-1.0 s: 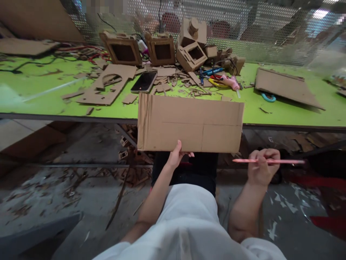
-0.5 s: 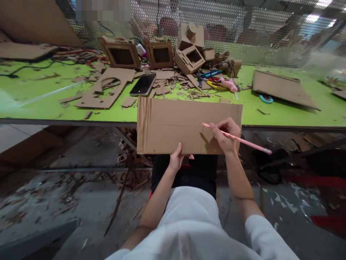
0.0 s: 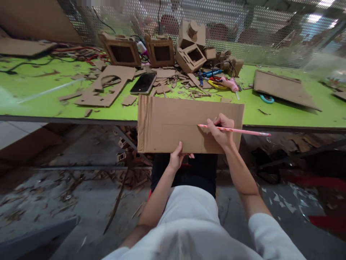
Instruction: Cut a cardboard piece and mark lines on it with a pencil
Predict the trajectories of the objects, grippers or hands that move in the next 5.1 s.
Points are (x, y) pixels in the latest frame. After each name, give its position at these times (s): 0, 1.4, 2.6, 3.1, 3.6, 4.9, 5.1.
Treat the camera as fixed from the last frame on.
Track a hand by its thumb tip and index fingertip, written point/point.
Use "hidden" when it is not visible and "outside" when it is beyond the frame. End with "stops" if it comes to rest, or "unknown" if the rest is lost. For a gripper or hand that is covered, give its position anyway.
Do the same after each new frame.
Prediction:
pink pencil: (234, 130) (231, 132) (252, 143) (236, 137) (226, 142) (222, 147) (222, 147)
right hand: (208, 120)/(216, 129) (205, 121)/(213, 130) (254, 124)/(248, 136) (214, 123)/(221, 130) (206, 127)/(211, 134) (205, 129)/(209, 138) (205, 129)/(209, 138)

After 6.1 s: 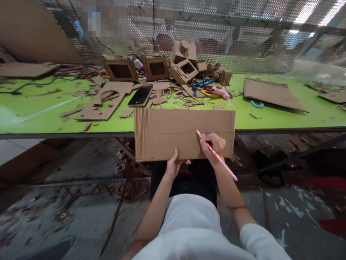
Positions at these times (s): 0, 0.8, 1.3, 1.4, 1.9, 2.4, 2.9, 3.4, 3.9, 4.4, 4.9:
rectangular cardboard sheet with pencil lines: (184, 134) (184, 135) (184, 135) (185, 135) (185, 135) (181, 133) (170, 131) (166, 127) (165, 128) (161, 135) (168, 131)
pink pencil: (217, 155) (226, 147) (226, 147) (229, 147) (229, 147) (243, 163) (221, 169) (218, 166) (216, 168) (216, 170) (220, 172)
small clear triangle ruler: hidden hidden hidden hidden hidden hidden hidden (193, 162) (189, 147) (198, 149) (200, 148)
left hand: (178, 144)/(187, 152) (178, 145)/(187, 154) (178, 146)/(187, 153) (178, 145)/(187, 153) (178, 145)/(187, 154) (174, 143)/(184, 152) (176, 155)/(173, 157) (185, 161)/(193, 154) (194, 153)/(198, 147) (203, 159)/(207, 150) (203, 160)/(209, 149)
right hand: (202, 135)/(205, 145) (206, 132)/(212, 140) (208, 132)/(213, 140) (209, 132)/(214, 141) (209, 132)/(213, 140) (235, 145)/(242, 144) (212, 150)/(224, 153) (209, 146)/(220, 150) (209, 148)/(218, 152) (213, 150)/(217, 154) (216, 151)/(220, 156)

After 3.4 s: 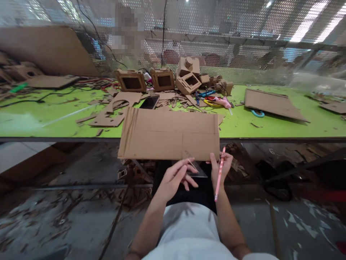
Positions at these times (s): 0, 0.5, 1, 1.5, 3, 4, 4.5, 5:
rectangular cardboard sheet with pencil lines: (170, 134) (169, 135) (165, 142) (171, 138) (199, 126) (198, 129) (199, 126) (198, 126)
pink pencil: (220, 173) (218, 175) (218, 178) (221, 180) (250, 149) (231, 145) (231, 147) (239, 144)
small clear triangle ruler: (196, 168) (192, 153) (200, 157) (202, 155) (192, 135) (195, 134) stops
left hand: (188, 167)/(195, 161) (197, 160)/(200, 154) (205, 166)/(209, 158) (205, 167)/(211, 157) (194, 140)/(200, 136) (194, 138)/(202, 137) (198, 141)/(201, 138) (201, 141)/(203, 138)
right hand: (211, 154)/(222, 158) (211, 155)/(220, 159) (215, 157)/(219, 162) (217, 159)/(222, 164) (247, 131)/(252, 133) (231, 136)/(229, 137) (229, 137)/(229, 139) (251, 126)/(245, 127)

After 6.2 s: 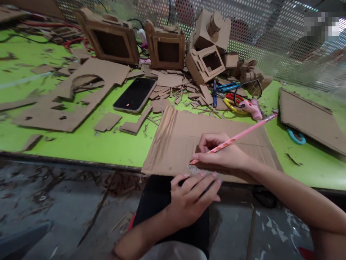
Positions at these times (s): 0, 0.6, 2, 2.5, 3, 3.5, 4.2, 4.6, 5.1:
pink pencil: (234, 139) (236, 142) (238, 147) (240, 149) (248, 155) (259, 155) (296, 165) (294, 160) (262, 119)
left hand: (218, 191)/(220, 183) (219, 192)/(220, 182) (217, 192)/(220, 183) (217, 193)/(220, 183) (218, 191)/(219, 184) (219, 193)/(219, 182) (219, 193)/(219, 183) (218, 193)/(219, 183) (219, 189)/(223, 176)
right hand: (190, 158)/(204, 155) (192, 160)/(206, 156) (191, 164)/(204, 160) (192, 164)/(203, 161) (194, 166)/(208, 166) (205, 166)/(218, 166) (232, 169)/(246, 172) (230, 166)/(243, 170) (213, 131)/(225, 134)

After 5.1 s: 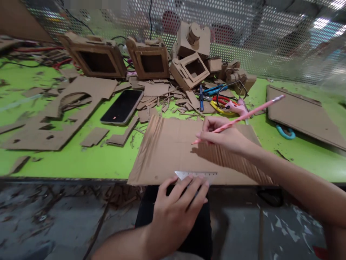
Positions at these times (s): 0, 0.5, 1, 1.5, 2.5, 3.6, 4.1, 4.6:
pink pencil: (238, 120) (220, 128) (219, 129) (218, 129) (264, 140) (247, 137) (225, 144) (228, 155)
small clear triangle ruler: (195, 178) (190, 158) (190, 158) (190, 157) (192, 157) (170, 168) stops
left hand: (206, 193)/(210, 179) (215, 189)/(205, 162) (214, 186)/(205, 159) (215, 185)/(205, 159) (215, 185)/(204, 161) (164, 178)/(176, 164) (168, 177)/(176, 158) (170, 177)/(175, 157)
right hand: (193, 136)/(207, 137) (178, 142)/(192, 143) (176, 145)/(189, 146) (176, 144)/(190, 145) (215, 147)/(227, 151) (194, 138)/(201, 144) (183, 143)/(194, 150) (181, 151)/(190, 155)

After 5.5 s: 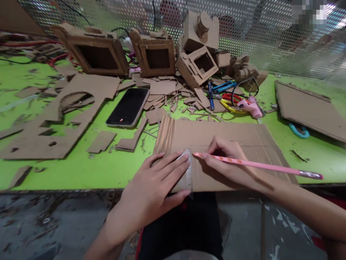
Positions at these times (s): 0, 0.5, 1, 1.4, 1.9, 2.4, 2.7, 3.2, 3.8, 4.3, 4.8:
pink pencil: (257, 165) (256, 154) (241, 129) (257, 143) (260, 147) (255, 149) (301, 140) (302, 146) (309, 163) (293, 134) (291, 140)
small clear triangle ruler: (185, 175) (185, 175) (185, 175) (185, 176) (184, 175) (184, 176) (179, 175) (224, 174) stops
left hand: (187, 185)/(192, 163) (188, 185)/(191, 163) (187, 185)/(191, 162) (188, 185)/(191, 162) (187, 185)/(191, 162) (189, 185)/(192, 163) (182, 187)/(186, 163) (231, 187)/(227, 164) (231, 185)/(231, 163) (230, 185)/(228, 162) (232, 185)/(228, 162)
right hand: (200, 155)/(210, 161) (199, 154)/(207, 157) (193, 157)/(199, 159) (193, 158)/(200, 161) (193, 164)/(201, 167) (193, 171)/(202, 173) (247, 130)/(253, 139) (240, 148)/(251, 152) (236, 154)/(244, 157) (231, 150)/(239, 152) (229, 150)/(239, 153)

